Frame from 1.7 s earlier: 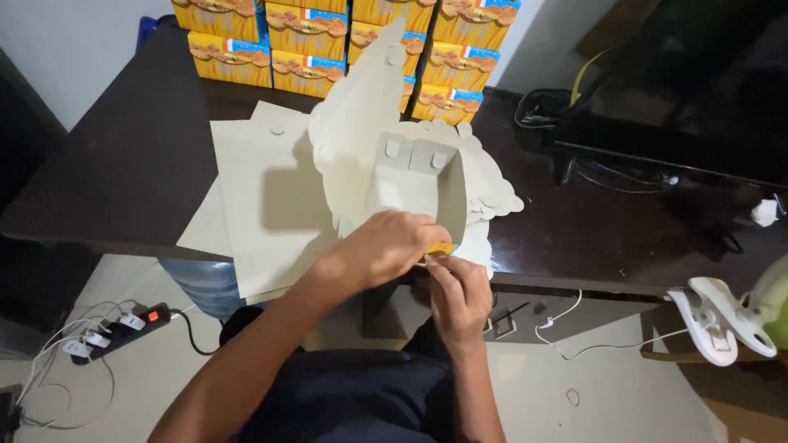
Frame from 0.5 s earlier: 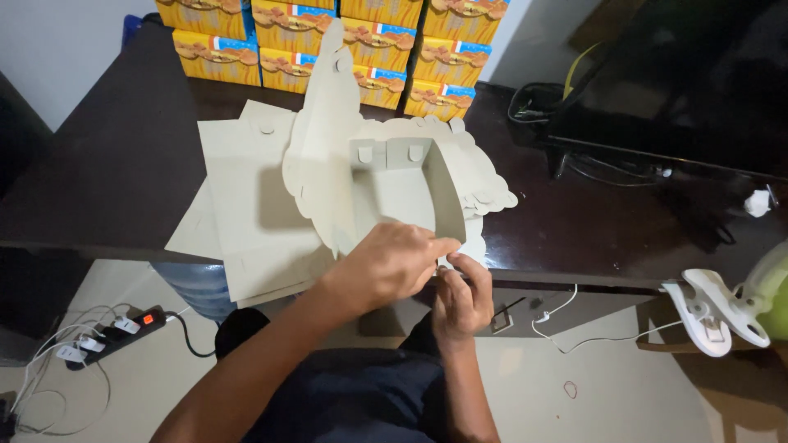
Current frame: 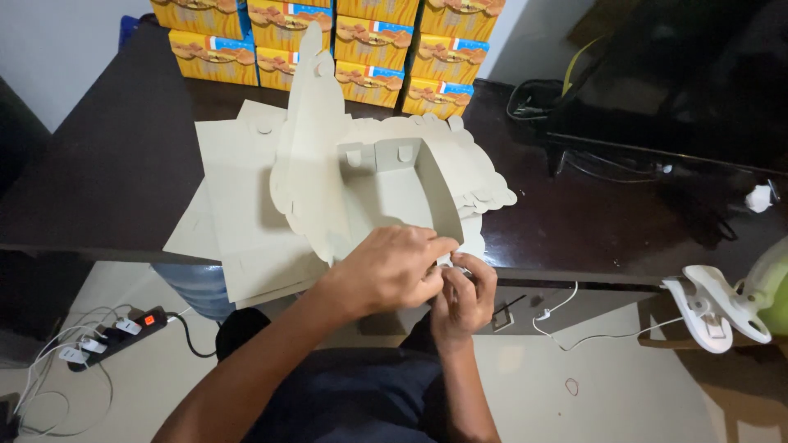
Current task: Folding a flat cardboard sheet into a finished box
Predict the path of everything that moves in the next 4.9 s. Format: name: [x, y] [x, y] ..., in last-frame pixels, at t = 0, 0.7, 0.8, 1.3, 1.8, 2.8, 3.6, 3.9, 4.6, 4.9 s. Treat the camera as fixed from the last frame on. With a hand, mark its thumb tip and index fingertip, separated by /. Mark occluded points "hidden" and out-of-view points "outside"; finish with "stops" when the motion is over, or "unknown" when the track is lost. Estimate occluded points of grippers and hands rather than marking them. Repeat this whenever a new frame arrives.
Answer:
yellow and blue cardboard box with lid: [374, 187] [356, 174] [354, 174] [352, 174] [351, 172] [352, 175] [352, 175] [351, 176] [343, 182] [348, 183]
left hand: [439, 272]/[441, 262] [420, 253]/[418, 237] [416, 252]/[417, 237] [410, 252]/[416, 238] [402, 257]/[413, 235] [406, 252]/[415, 242] [406, 250]/[413, 246] [407, 253]/[410, 251] [421, 248]/[422, 242] [404, 239]/[407, 231]
right hand: [441, 261]/[443, 270] [419, 254]/[432, 213] [421, 251]/[430, 214] [419, 249]/[429, 216] [413, 246]/[433, 217] [419, 246]/[432, 220] [410, 252]/[430, 222] stops

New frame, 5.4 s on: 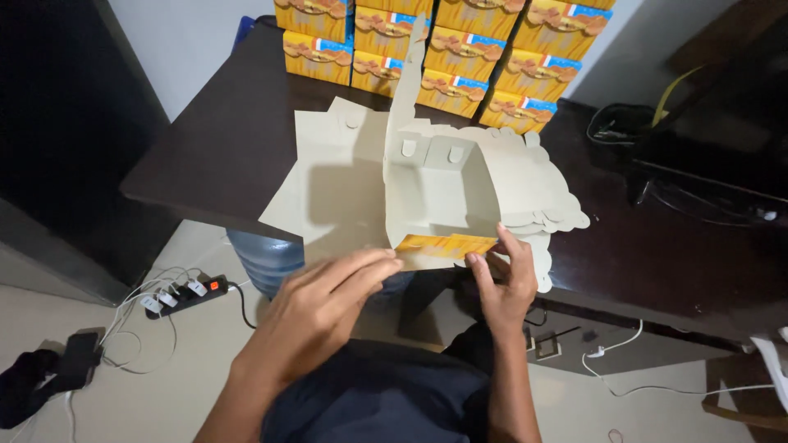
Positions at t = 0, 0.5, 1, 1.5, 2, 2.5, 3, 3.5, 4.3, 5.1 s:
yellow and blue cardboard box with lid: [433, 185] [423, 181] [437, 182] [444, 186] [415, 191] [414, 192] [416, 192] [419, 196] [457, 187] [461, 182]
left hand: [358, 284]/[400, 266] [403, 269]/[403, 268] [415, 285]/[412, 275] [437, 263]/[429, 262] [406, 264]/[412, 268] [409, 257]/[417, 262] [416, 270]/[423, 272] [415, 261]/[423, 264] [464, 248]/[461, 258] [516, 216]/[512, 226]
right hand: [475, 254]/[501, 228] [454, 252]/[470, 224] [421, 253]/[415, 247] [450, 262]/[441, 260] [457, 263]/[440, 261] [467, 267]/[450, 262] [471, 264]/[455, 261] [474, 265]/[460, 264] [460, 261]/[453, 279] [457, 252]/[454, 259]

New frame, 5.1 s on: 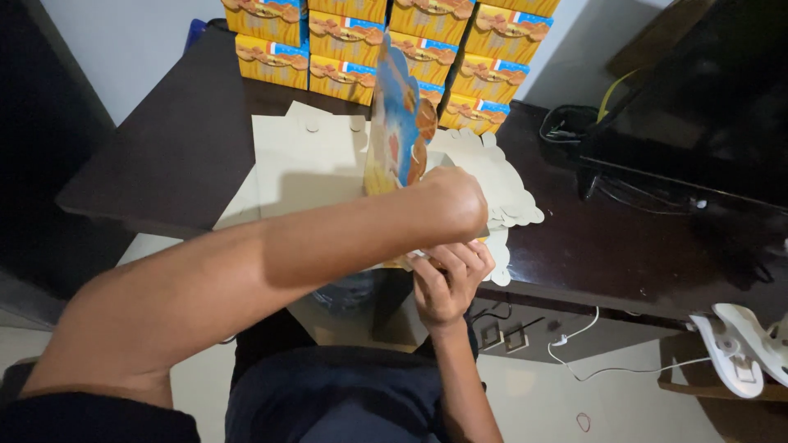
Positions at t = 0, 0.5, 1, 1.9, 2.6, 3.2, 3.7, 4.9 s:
yellow and blue cardboard box with lid: [419, 182] [419, 185] [414, 184] [405, 182] [390, 171] [392, 174] [393, 175] [398, 168]
left hand: [476, 214]/[473, 224] [465, 231]/[463, 221] [428, 217]/[429, 203] [407, 245]/[400, 235] [370, 220]/[372, 225] [375, 219]/[379, 232] [382, 222]/[379, 223] [340, 221]/[356, 221]
right hand: [413, 250]/[410, 257] [409, 252]/[411, 263] [409, 252]/[406, 266] [433, 255]/[446, 252] [403, 258]/[443, 193] [408, 257]/[438, 195] [407, 252]/[439, 198] [440, 205]/[460, 157]

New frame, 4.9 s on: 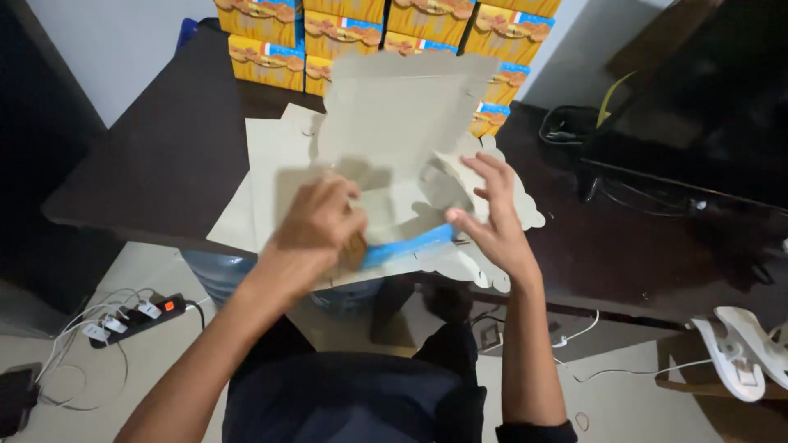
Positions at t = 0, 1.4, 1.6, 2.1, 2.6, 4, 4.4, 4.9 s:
yellow and blue cardboard box with lid: [400, 176] [387, 169] [376, 173] [376, 166] [377, 165] [353, 162] stops
left hand: [341, 230]/[357, 230] [349, 200]/[303, 136] [377, 237]/[375, 226] [467, 147]/[492, 119] [517, 99]/[485, 103] [434, 146]/[437, 140] stops
right hand: [443, 214]/[463, 164] [416, 262]/[421, 210] [410, 269]/[421, 211] [480, 149]/[493, 133] [483, 153]/[487, 165] [447, 138]/[450, 141] stops

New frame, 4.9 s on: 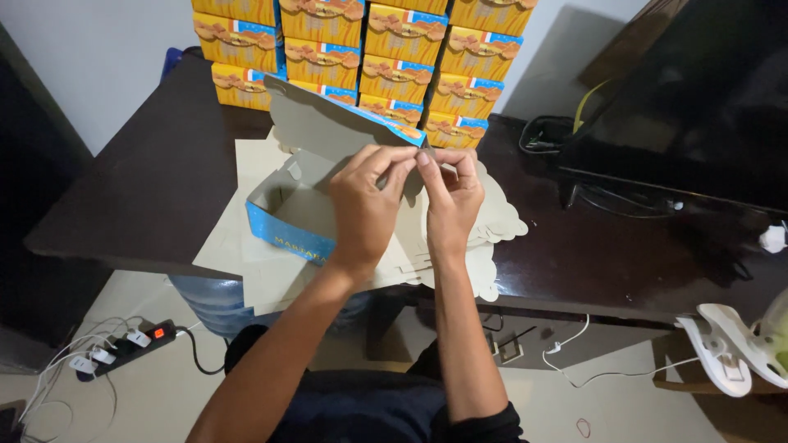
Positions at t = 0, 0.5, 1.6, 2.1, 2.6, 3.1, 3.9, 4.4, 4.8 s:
yellow and blue cardboard box with lid: [332, 180] [331, 182] [329, 179] [338, 175] [343, 172] [351, 170] [352, 177] [357, 187] [380, 181]
left hand: [414, 158]/[417, 151] [420, 162]/[418, 151] [401, 164]/[399, 164] [401, 163]/[400, 161] [401, 165]/[403, 157] [408, 166]/[402, 170] [274, 156]/[264, 147] [264, 171]/[292, 199] [320, 188]/[303, 196]
right hand: [421, 155]/[426, 157] [421, 155]/[425, 158] [406, 171]/[423, 155] [401, 177]/[431, 148] [401, 179]/[430, 150] [401, 179]/[421, 156] [391, 205]/[417, 173] [415, 185]/[413, 181] [422, 157]/[420, 162]

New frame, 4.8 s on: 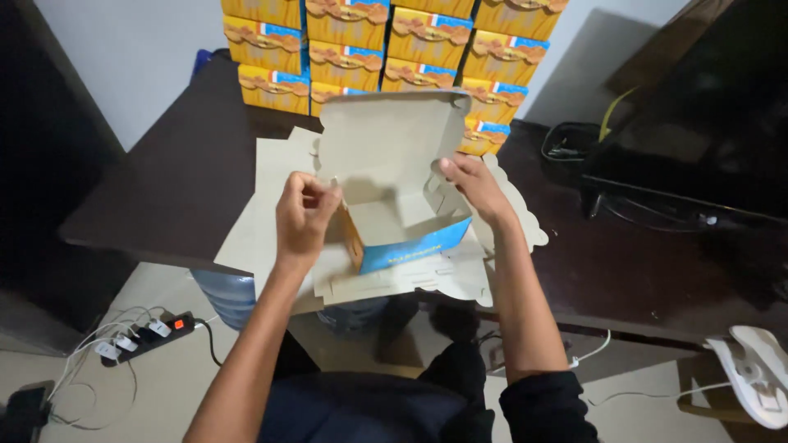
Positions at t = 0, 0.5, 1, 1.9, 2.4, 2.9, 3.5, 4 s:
yellow and blue cardboard box with lid: [396, 185] [407, 192] [448, 204] [423, 207] [413, 210] [410, 208] [407, 215] [393, 211]
left hand: [337, 190]/[320, 198] [345, 194]/[322, 186] [398, 246]/[394, 246] [510, 201]/[488, 205] [489, 198]/[472, 194] [467, 194]/[460, 194] [469, 214]/[468, 220] [473, 220]/[463, 230]
right hand: [441, 162]/[438, 167] [470, 162]/[485, 138] [421, 213]/[422, 201] [488, 236]/[488, 236] [484, 244]/[491, 242] [465, 240]/[475, 242] [463, 256]/[476, 269] [469, 264]/[480, 282]

